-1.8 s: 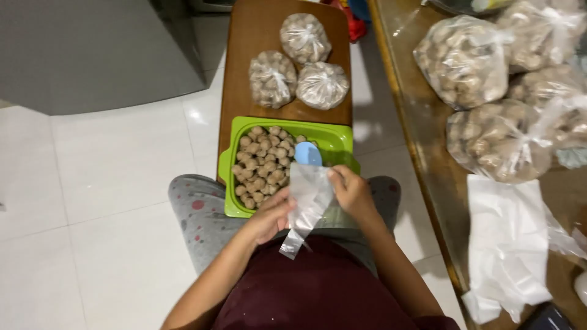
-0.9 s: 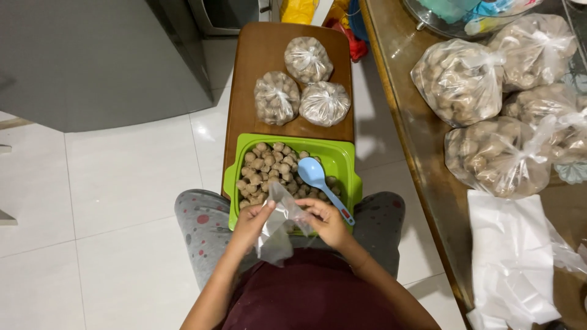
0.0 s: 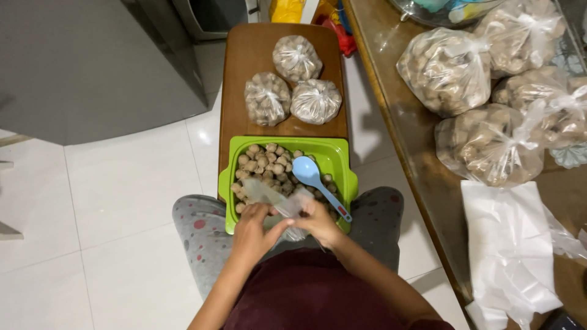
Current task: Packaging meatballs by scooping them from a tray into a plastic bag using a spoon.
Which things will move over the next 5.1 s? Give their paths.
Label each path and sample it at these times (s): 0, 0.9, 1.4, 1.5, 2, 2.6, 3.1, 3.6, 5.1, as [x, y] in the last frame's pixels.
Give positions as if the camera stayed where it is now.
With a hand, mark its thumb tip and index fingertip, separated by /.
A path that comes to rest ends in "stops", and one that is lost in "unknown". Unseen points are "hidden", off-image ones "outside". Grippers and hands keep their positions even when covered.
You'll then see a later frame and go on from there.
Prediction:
clear plastic bag: [280, 206] [278, 179] [266, 162] [266, 168] [278, 188] [289, 183] [300, 152] [310, 148] [218, 186]
light blue plastic spoon: [314, 180] [314, 180] [314, 180] [314, 180] [314, 180] [314, 180] [314, 180] [314, 180] [319, 156]
left hand: [290, 222]/[274, 215] [245, 197]/[244, 200] [296, 209]/[252, 176] [280, 214]/[237, 183] [263, 196]/[263, 196] [256, 205]/[266, 185] [258, 189]/[259, 175] [259, 196]/[264, 179] [181, 214]/[166, 190]
right hand: [284, 221]/[287, 201] [318, 165]/[321, 143] [288, 177]/[293, 152] [291, 177]/[294, 155] [301, 180]/[305, 163] [323, 177]/[318, 153] [331, 166]/[333, 143] [334, 167]/[337, 155] [337, 162]/[336, 180]

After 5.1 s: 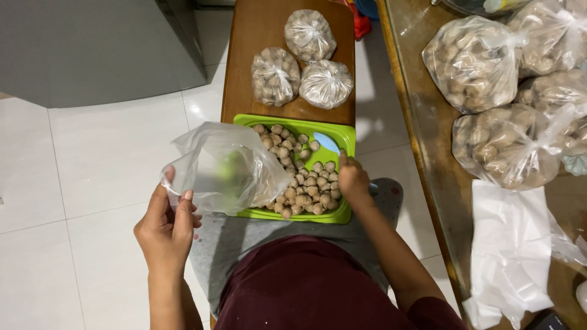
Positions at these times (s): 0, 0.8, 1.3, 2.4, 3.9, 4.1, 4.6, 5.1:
clear plastic bag: [227, 170] [227, 174] [228, 174] [257, 192] [260, 203] stops
light blue plastic spoon: [331, 145] [313, 159] [314, 156] [288, 193] [332, 150] [329, 157] [318, 165] [316, 165]
spoonful of meatballs: hidden [304, 149] [305, 149] [274, 191] hidden hidden hidden hidden
left hand: [186, 196]/[170, 169] [186, 203]/[171, 175] [189, 202]/[175, 175] [264, 215]/[256, 188] [239, 229]/[229, 189] [236, 229]/[227, 189] [234, 227]/[223, 187] [235, 223]/[223, 185]
right hand: [344, 152]/[340, 170] [321, 167]/[319, 162] [321, 166]/[322, 160] [319, 205]/[305, 192] [353, 178]/[347, 157] [346, 180]/[339, 163] [333, 178]/[330, 170] [330, 177]/[326, 168]

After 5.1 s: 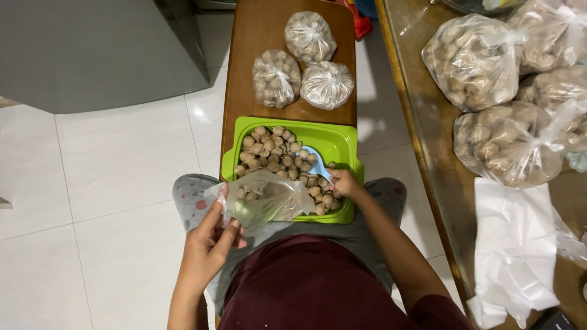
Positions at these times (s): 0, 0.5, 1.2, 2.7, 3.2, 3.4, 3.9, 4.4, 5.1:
clear plastic bag: [259, 202] [257, 199] [249, 195] [242, 191] [243, 192] [245, 191] [238, 193] [234, 193] [232, 193]
light blue plastic spoon: [317, 166] [327, 163] [262, 197] [314, 163] [322, 157] [319, 146] [254, 171] [291, 138] [307, 176]
spoonful of meatballs: [306, 160] [313, 154] [247, 199] hidden hidden hidden hidden hidden hidden
pair of meatballs: hidden hidden hidden [301, 168] [309, 149] [305, 135] hidden hidden hidden
left hand: [236, 226]/[223, 187] [236, 223]/[225, 185] [241, 219]/[223, 177] [219, 218]/[198, 181] [221, 220]/[199, 182] [222, 218]/[201, 181] [218, 217]/[197, 181] [210, 220]/[190, 185] [208, 217]/[189, 182]
right hand: [331, 177]/[327, 169] [344, 177]/[339, 169] [304, 217]/[275, 192] [338, 174]/[326, 166] [341, 169]/[337, 162] [342, 166]/[337, 153] [297, 198]/[280, 175] [321, 160]/[300, 140] [338, 204]/[321, 176]

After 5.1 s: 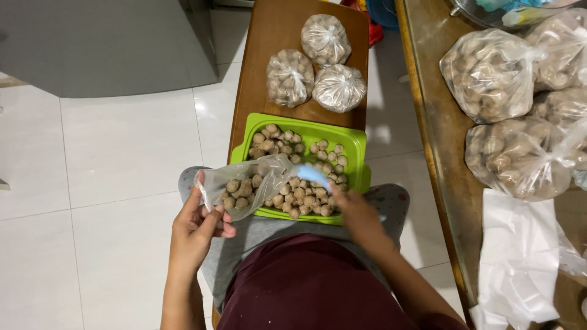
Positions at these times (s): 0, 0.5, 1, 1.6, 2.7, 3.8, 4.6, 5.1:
light blue plastic spoon: [316, 176] [330, 169] [345, 143] [345, 157] [337, 166] [332, 164] [261, 185] [325, 146]
spoonful of meatballs: hidden hidden hidden hidden [328, 153] [328, 151] [243, 178] hidden
right hand: [345, 207]/[329, 178] [355, 204]/[341, 173] [363, 182]/[358, 154] [355, 182]/[354, 165] [345, 179]/[346, 171] [339, 181]/[339, 171] [289, 212]/[276, 192] [345, 182]/[345, 156]

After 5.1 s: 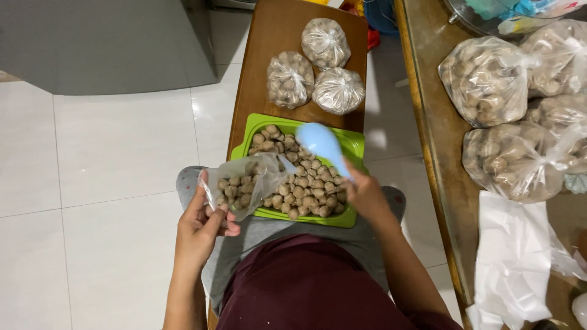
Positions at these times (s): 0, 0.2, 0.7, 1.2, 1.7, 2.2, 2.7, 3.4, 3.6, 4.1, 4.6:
light blue plastic spoon: [326, 147] [348, 158] [331, 161] [324, 159] [323, 153] [356, 153] [342, 161] [329, 158] [327, 160] [330, 152] [307, 144]
right hand: [346, 182]/[345, 157] [361, 185]/[354, 176] [340, 174]/[340, 168] [335, 168]/[325, 166] [336, 158]/[323, 157] [366, 178]/[366, 164] [350, 183]/[351, 169] [341, 171]/[338, 165] [338, 172]/[335, 167] [345, 172]/[344, 162] [331, 181]/[324, 156]

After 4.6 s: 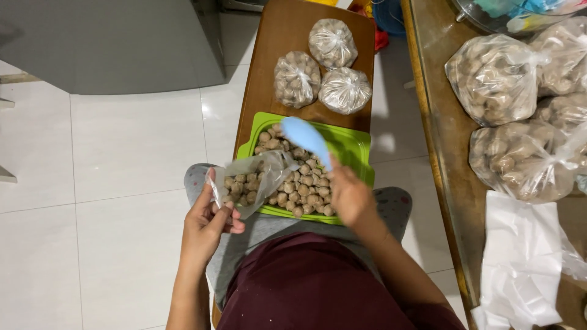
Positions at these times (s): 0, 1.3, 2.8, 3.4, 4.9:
light blue plastic spoon: [311, 142] [351, 154] [281, 174] [334, 139] [337, 155]
right hand: [335, 180]/[328, 154] [363, 166]/[362, 173] [312, 196]/[301, 177] [352, 175]/[349, 153] [351, 184]/[349, 168]

